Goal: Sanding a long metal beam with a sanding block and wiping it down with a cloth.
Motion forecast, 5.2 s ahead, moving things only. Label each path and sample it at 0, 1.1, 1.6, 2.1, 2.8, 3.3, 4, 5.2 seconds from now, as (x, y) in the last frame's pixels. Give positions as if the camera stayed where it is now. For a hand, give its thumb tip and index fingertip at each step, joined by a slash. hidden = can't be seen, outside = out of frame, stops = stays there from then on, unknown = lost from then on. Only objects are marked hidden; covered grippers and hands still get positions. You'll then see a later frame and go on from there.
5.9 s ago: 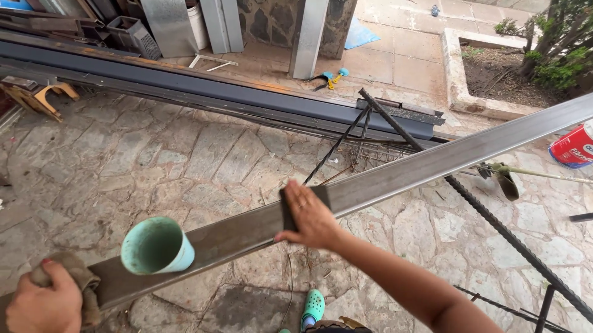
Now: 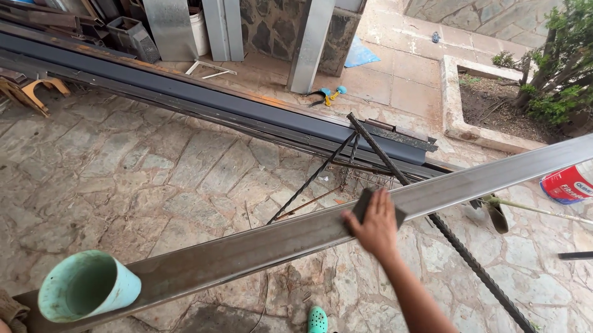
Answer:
dark sanding block: (373, 212) (258, 259) (254, 276) (269, 273) (276, 242) (263, 255) (227, 260) (229, 287)
right hand: (341, 210)/(377, 188) (217, 294)/(242, 233) (209, 314)/(236, 250) (228, 305)/(253, 248) (252, 243)/(272, 197) (223, 293)/(246, 229) (181, 309)/(207, 231) outside/(209, 264)

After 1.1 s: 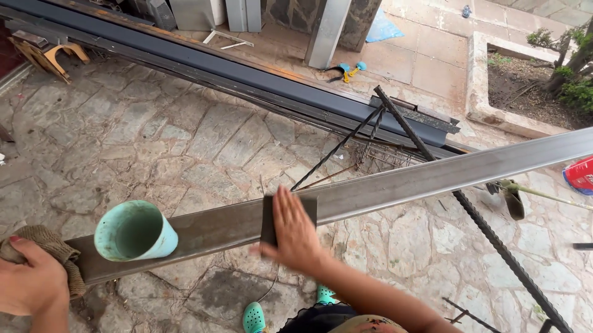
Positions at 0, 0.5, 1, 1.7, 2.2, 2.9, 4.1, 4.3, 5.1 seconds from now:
dark sanding block: (288, 219) (285, 234) (298, 233) (303, 207) (290, 218) (257, 220) (259, 244) (298, 202) (292, 205)
right hand: (248, 249)/(275, 193) (241, 266)/(271, 207) (258, 260)/(285, 207) (281, 205)/(300, 164) (252, 250)/(274, 192) (214, 261)/(238, 192) (234, 295)/(241, 222) (266, 232)/(286, 177) (258, 228)/(283, 178)

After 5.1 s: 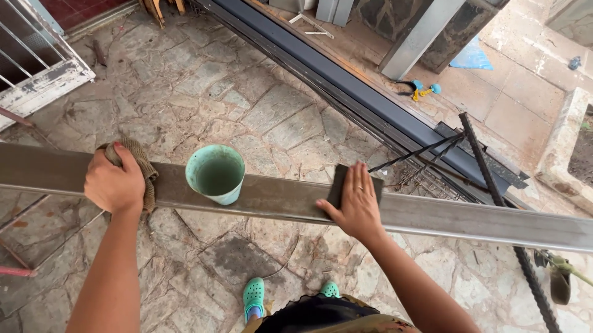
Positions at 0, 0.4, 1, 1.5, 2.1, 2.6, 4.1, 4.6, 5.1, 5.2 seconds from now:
dark sanding block: (354, 192) (361, 193) (292, 223) (352, 213) (354, 182) (307, 185) (435, 203) (404, 190) (332, 201) (390, 201)
brown ribbed cloth: (132, 169) (135, 165) (136, 162) (140, 162) (143, 161) (134, 146) (122, 141) (123, 142) stops
left hand: (115, 145)/(115, 160) (117, 143)/(111, 150) (120, 144)/(112, 146) (124, 142)/(117, 147) (140, 143)/(128, 155) (123, 115)/(115, 132) (101, 107)/(96, 128) unknown
right hand: (316, 202)/(352, 165) (325, 194)/(363, 165) (244, 239)/(294, 193) (322, 199)/(368, 191) (332, 159)/(369, 157) (271, 174)/(314, 158) (402, 186)/(440, 187) (377, 177)/(400, 176) (296, 199)/(342, 174) (364, 191)/(409, 183)

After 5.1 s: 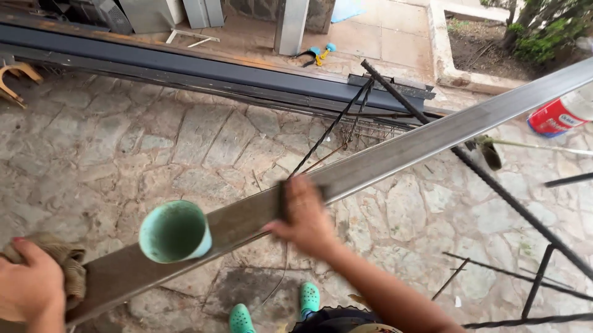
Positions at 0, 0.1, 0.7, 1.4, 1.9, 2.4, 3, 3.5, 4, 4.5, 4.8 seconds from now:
dark sanding block: (301, 201) (348, 173) (295, 180) (308, 184) (274, 204) (280, 230) (296, 189) (264, 210) (290, 214) (310, 207) (282, 228)
brown ribbed cloth: (54, 263) (57, 262) (72, 262) (72, 257) (67, 258) (67, 259) (66, 261) (64, 260) (68, 259) (71, 255) (65, 260)
left hand: (15, 240)/(19, 265) (16, 240)/(24, 264) (40, 235)/(37, 260) (42, 232)/(37, 257) (41, 234)/(39, 262) (37, 237)/(33, 261) (37, 237)/(39, 265) stops
right hand: (268, 218)/(297, 172) (323, 176)/(355, 150) (266, 179)/(300, 153) (263, 185)/(304, 159) (238, 217)/(275, 176) (250, 250)/(278, 194) (255, 201)/(288, 164) (234, 226)/(258, 182) (257, 238)/(281, 184) (278, 243)/(295, 184) (256, 259)/(275, 195)

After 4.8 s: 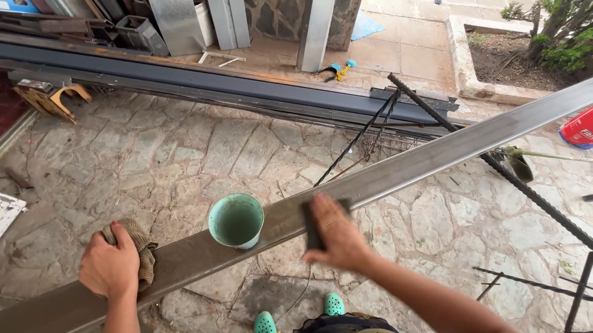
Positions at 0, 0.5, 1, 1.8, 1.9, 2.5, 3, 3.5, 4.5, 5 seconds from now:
dark sanding block: (324, 222) (336, 178) (315, 185) (333, 179) (303, 189) (317, 213) (344, 188) (356, 184) (344, 177) (315, 192)
brown ribbed cloth: (133, 247) (133, 250) (137, 246) (147, 244) (155, 233) (178, 190) (178, 190) (166, 189) (169, 190) (171, 192)
left hand: (114, 222)/(116, 248) (112, 225)/(116, 250) (117, 225)/(113, 248) (134, 220)/(128, 241) (142, 204)/(142, 226) (160, 169)/(171, 176) (160, 172)/(167, 176) (145, 171)/(152, 174) (150, 171)/(158, 175) (152, 171)/(159, 176)
right hand: (301, 249)/(317, 192) (299, 171)/(327, 147) (279, 178)/(309, 150) (299, 159)/(337, 147) (275, 181)/(304, 158) (284, 202)/(322, 177) (313, 174)/(352, 160) (317, 165)/(358, 154) (317, 161)/(348, 147) (293, 180)/(317, 160)

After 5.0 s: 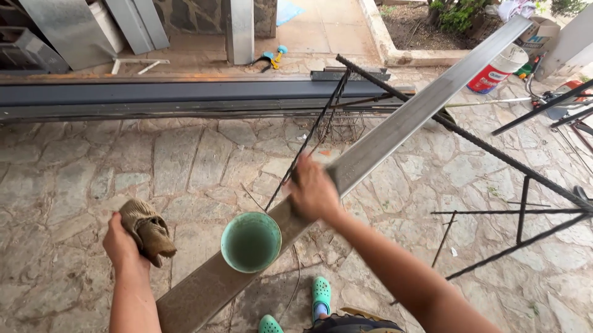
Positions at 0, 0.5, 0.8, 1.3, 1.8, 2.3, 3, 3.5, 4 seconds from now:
dark sanding block: (313, 188) (311, 214) (325, 177) (313, 198) (324, 205) (352, 180) (315, 209) (319, 189) (331, 188)
brown ribbed cloth: (147, 230) (151, 231) (157, 229) (162, 231) (160, 231) (159, 232) (162, 233) (164, 230) (158, 236)
left hand: (117, 213)/(127, 217) (124, 207)/(127, 211) (127, 204)/(143, 219) (136, 204)/(149, 212) (132, 211)/(144, 217) (131, 212)/(143, 219) (135, 212)/(146, 218) (139, 207)/(150, 213) (132, 213)/(141, 221)
right hand: (290, 182)/(305, 156) (287, 210)/(300, 176) (299, 173)/(316, 149) (284, 192)/(306, 163) (297, 194)/(320, 164) (325, 174)/(350, 151) (295, 205)/(314, 168) (305, 185)/(313, 161) (312, 191)/(323, 164)

